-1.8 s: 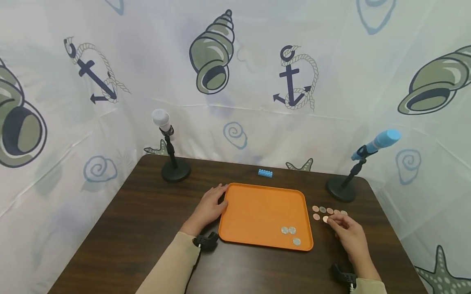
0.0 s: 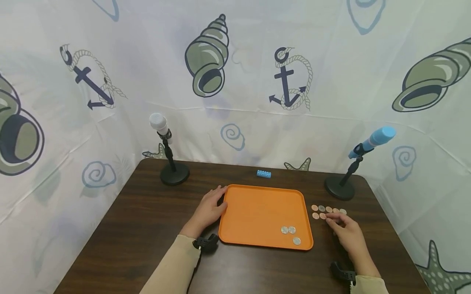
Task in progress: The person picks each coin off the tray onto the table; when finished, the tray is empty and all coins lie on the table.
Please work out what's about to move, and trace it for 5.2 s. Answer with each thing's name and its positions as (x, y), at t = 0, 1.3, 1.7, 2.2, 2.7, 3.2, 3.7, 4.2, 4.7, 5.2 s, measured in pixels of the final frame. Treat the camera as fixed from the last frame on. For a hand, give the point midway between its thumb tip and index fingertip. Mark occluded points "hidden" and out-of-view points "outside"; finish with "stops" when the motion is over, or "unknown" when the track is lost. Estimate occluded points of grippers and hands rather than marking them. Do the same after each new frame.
silver coin: (297, 241) (295, 241) (295, 239) (296, 236) (298, 237) (302, 237) (320, 226) (337, 216) (334, 220) (333, 220)
right hand: (318, 216) (286, 242) (286, 240) (289, 238) (291, 236) (295, 237) (318, 214) (332, 214) (329, 218) (330, 219)

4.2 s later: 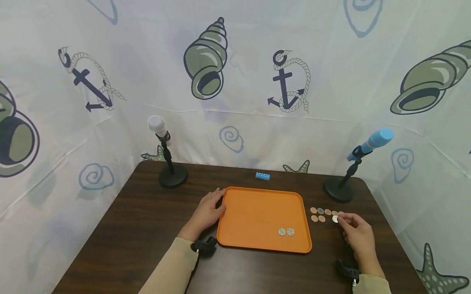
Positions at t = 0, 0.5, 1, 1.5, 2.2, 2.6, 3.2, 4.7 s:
silver coin: (291, 232) (291, 232) (291, 232) (291, 232) (291, 232) (291, 232) (291, 232) (305, 223)
right hand: (331, 216) (328, 221) (329, 222) (329, 218) (298, 219) (284, 233) (284, 234) (298, 223)

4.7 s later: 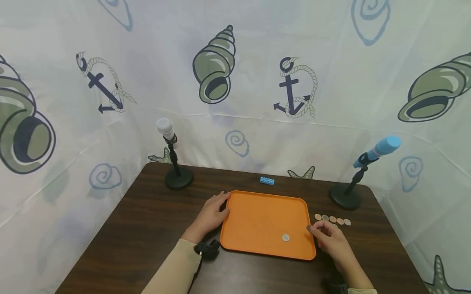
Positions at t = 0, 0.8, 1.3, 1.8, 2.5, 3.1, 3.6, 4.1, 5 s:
silver coin: (309, 228) (330, 228) (342, 227) stops
right hand: (302, 228) (331, 222) (339, 228) (337, 228) (344, 223) (281, 234) (277, 237) (283, 242) (284, 241)

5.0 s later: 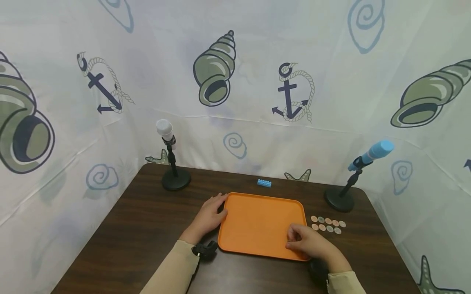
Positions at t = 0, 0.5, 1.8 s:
right hand: (282, 242) (298, 238) (341, 230)

